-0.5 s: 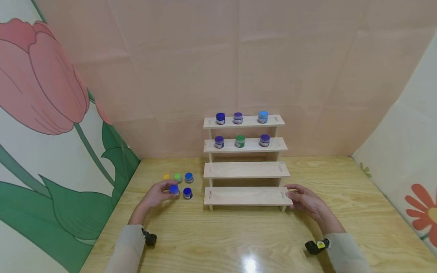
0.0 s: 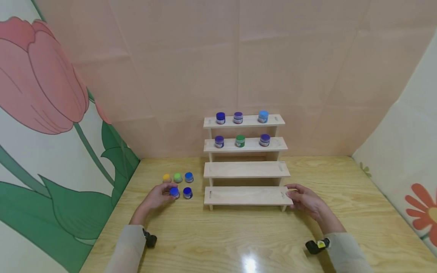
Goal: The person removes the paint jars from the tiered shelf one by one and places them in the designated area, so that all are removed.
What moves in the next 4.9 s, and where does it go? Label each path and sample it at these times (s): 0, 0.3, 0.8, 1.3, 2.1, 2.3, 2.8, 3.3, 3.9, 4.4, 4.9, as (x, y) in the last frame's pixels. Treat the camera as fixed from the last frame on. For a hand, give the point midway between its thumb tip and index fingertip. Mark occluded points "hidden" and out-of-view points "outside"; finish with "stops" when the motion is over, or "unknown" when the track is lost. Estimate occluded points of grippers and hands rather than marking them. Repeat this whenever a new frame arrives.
purple paint jar: (219, 142) (219, 142) (219, 142) (219, 142) (219, 142) (219, 141) (219, 141) (208, 144) (189, 157) (173, 168) (163, 178)
left hand: (184, 191) (184, 193) (188, 176) (207, 154) (225, 139) (226, 141) (229, 140) (219, 144) (199, 157) (182, 167) (173, 177)

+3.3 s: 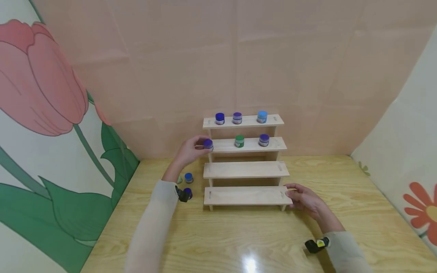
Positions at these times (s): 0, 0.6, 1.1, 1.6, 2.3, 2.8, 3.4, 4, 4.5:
purple paint jar: (208, 145) (188, 158) (172, 168) (163, 179) (159, 188) (161, 192) stops
left hand: (218, 145) (199, 157) (182, 168) (173, 177) (169, 187) (171, 192) (170, 187) (192, 161) (211, 147)

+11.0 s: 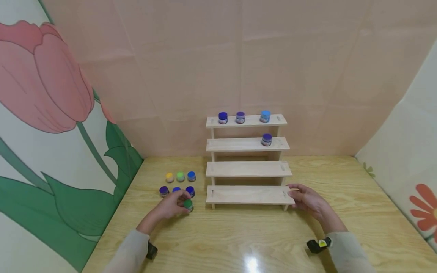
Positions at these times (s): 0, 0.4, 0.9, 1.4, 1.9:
left hand: (199, 204) (205, 189) (225, 169) (245, 153) (262, 140)

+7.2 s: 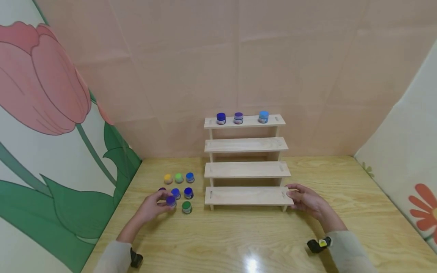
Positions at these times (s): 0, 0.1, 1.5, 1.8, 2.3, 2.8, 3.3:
left hand: (180, 202) (180, 202) (181, 195) (189, 172) (211, 139) (220, 120) (225, 116)

